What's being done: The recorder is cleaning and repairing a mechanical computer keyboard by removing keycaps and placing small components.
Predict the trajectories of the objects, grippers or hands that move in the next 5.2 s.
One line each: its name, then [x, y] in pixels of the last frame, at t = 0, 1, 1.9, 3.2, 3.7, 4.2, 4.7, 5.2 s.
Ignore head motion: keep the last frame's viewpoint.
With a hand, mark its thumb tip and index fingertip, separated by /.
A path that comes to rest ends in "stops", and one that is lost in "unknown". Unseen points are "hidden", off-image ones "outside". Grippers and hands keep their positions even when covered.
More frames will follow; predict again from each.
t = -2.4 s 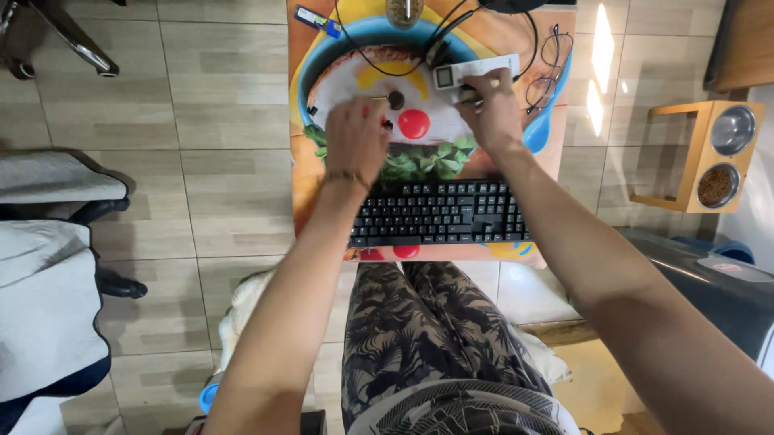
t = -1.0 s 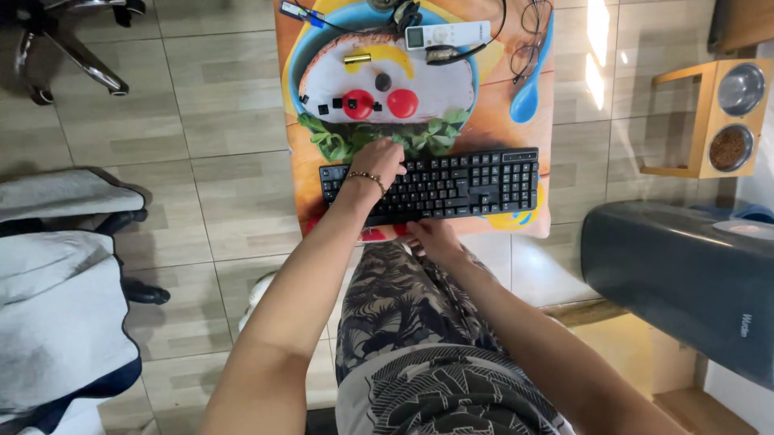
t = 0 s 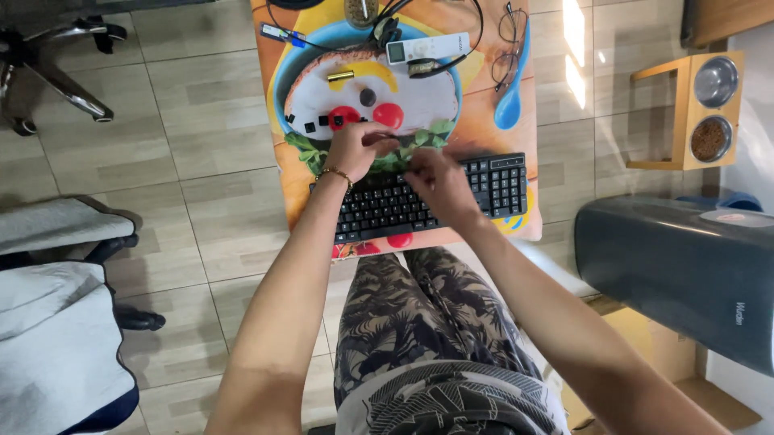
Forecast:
black keycap: hidden [362, 103] [346, 136] stops
black keycap: hidden hidden hidden [383, 112] [370, 123] stops
left hand: [397, 144]/[394, 136] [348, 167]/[338, 155] [386, 233]/[377, 169] [376, 223]/[331, 176] [398, 225]/[372, 170] [392, 231]/[387, 173] [393, 233]/[386, 171] [375, 234]/[329, 182]
right hand: [403, 178]/[411, 163] [381, 119]/[378, 93] [389, 177]/[398, 158] [395, 116]/[391, 104] [405, 173]/[399, 161] [395, 182]/[401, 167] [394, 183]/[401, 171] [403, 114]/[404, 102]

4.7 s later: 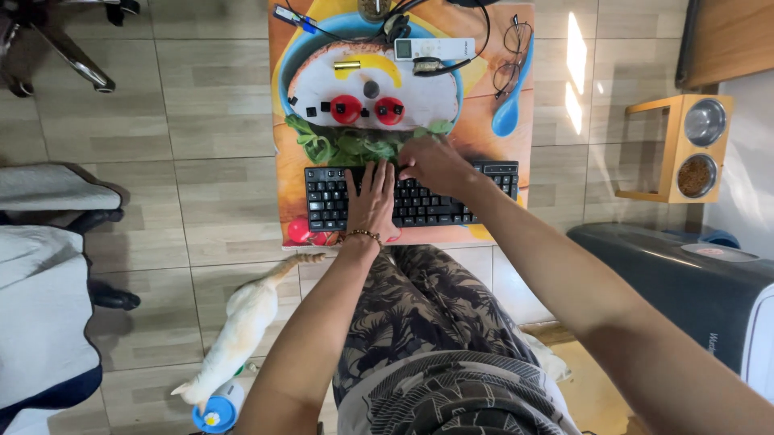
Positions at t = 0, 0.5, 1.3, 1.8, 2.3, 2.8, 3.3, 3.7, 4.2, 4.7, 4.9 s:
black keycap: hidden [411, 94] [390, 99] stops
black keycap: hidden hidden hidden hidden [435, 147] [410, 101] [407, 108] stops
left hand: [392, 228]/[392, 165] [375, 225]/[336, 168] [412, 231]/[400, 169] [397, 226]/[395, 167] [405, 226]/[393, 165] [381, 225]/[345, 168] [404, 228]/[379, 167] [406, 220]/[403, 164] [405, 223]/[401, 164] [405, 228]/[399, 166] [400, 220]/[398, 163]
right hand: [399, 176]/[407, 165] [414, 109]/[417, 97] [416, 173]/[416, 156] [403, 182]/[406, 169] [430, 158]/[436, 141] [411, 107]/[407, 98] [412, 126]/[409, 108] [410, 179]/[413, 165] [408, 180]/[413, 171] [441, 114]/[440, 105] [430, 116]/[424, 107]

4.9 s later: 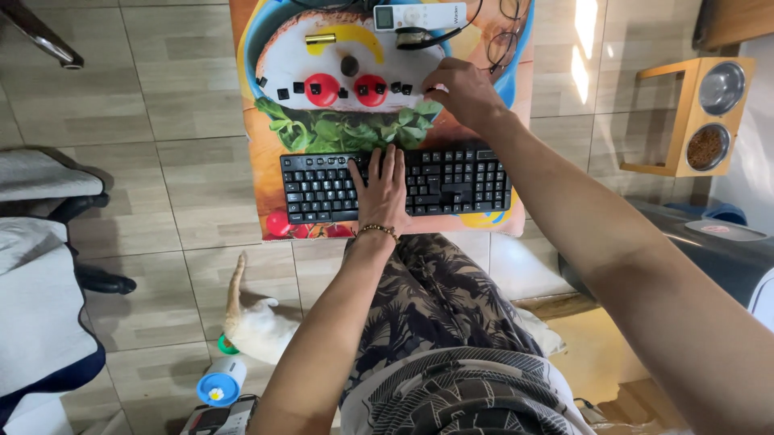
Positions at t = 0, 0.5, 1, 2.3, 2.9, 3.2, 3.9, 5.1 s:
black keycap: [406, 89] [406, 89] [412, 89] [384, 97] stops
black keycap: [429, 89] [427, 87] hidden [413, 99] stops
left hand: [400, 209]/[397, 150] [406, 216]/[398, 150] [383, 147]/[362, 112] [398, 160]/[393, 120] [402, 215]/[403, 149] [399, 216]/[400, 151] [397, 205]/[402, 153] [401, 208]/[404, 151]
right hand: [432, 98]/[426, 89] [427, 97]/[419, 89] [415, 101]/[407, 77] [438, 134]/[435, 121] [412, 170]/[415, 154] [416, 172]/[416, 160] [415, 110]/[410, 94] [410, 111]/[402, 90]

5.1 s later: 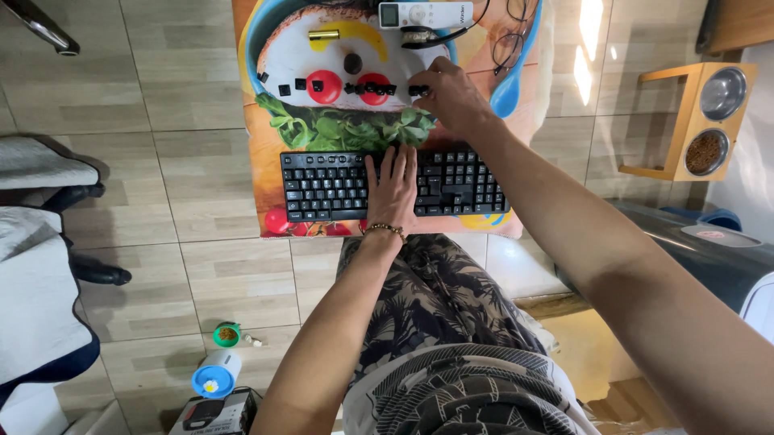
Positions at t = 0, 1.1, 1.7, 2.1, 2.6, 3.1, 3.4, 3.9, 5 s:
left hand: [405, 205]/[410, 146] [403, 215]/[410, 150] [401, 200]/[407, 146] [402, 197]/[407, 147] [427, 210]/[434, 156] [428, 215]/[436, 153] [427, 217]/[436, 152] [428, 206]/[434, 149] [430, 191]/[445, 153]
right hand: [417, 105]/[410, 84] [434, 161]/[434, 146] [427, 101]/[429, 84] [440, 112]/[439, 85] [441, 170]/[444, 156] [445, 171]/[449, 157] [463, 158]/[466, 147] [451, 102]/[449, 91] [455, 169]/[455, 152]

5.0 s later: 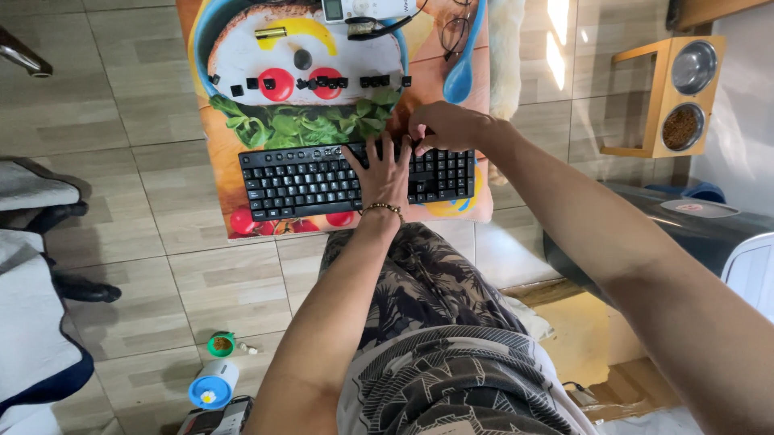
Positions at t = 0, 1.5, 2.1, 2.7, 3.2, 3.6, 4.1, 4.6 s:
black keycap: hidden [392, 53] [404, 63] [416, 74] [411, 85] stops
black keycap: hidden hidden hidden hidden hidden hidden [441, 99] [421, 89]
left hand: [396, 178]/[406, 139] [408, 209]/[403, 136] [394, 205]/[402, 136] [388, 198]/[403, 139] [396, 186]/[407, 142] [393, 189]/[406, 143] [391, 193]/[406, 145] [386, 212]/[358, 156]
right hand: [417, 154]/[417, 137] [404, 82]/[390, 52] [407, 89]/[400, 78] [420, 94]/[408, 70] [418, 157]/[419, 142] [421, 155]/[421, 142] [431, 111]/[427, 102] [423, 98]/[423, 84]

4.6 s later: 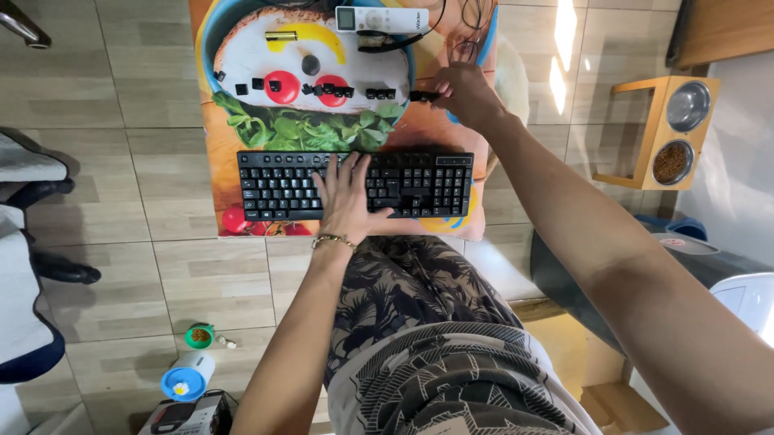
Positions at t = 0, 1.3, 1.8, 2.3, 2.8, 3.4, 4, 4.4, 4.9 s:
black keyboard: [356, 186] [396, 174] [404, 168] [411, 169] [405, 173] stops
black keycap: [435, 95] hidden [474, 78] stops
left hand: [389, 214]/[367, 156] [313, 203]/[285, 158] [320, 181]/[294, 151] [312, 156]/[302, 154] [294, 157]/[290, 160] [305, 160]/[292, 161] [281, 94]/[277, 87] [277, 101]/[273, 87] [306, 161]/[306, 156]
right hand: [436, 105]/[437, 91] [468, 106]/[463, 99] [358, 179]/[355, 158] [362, 220]/[350, 137] [360, 217]/[348, 136] stops

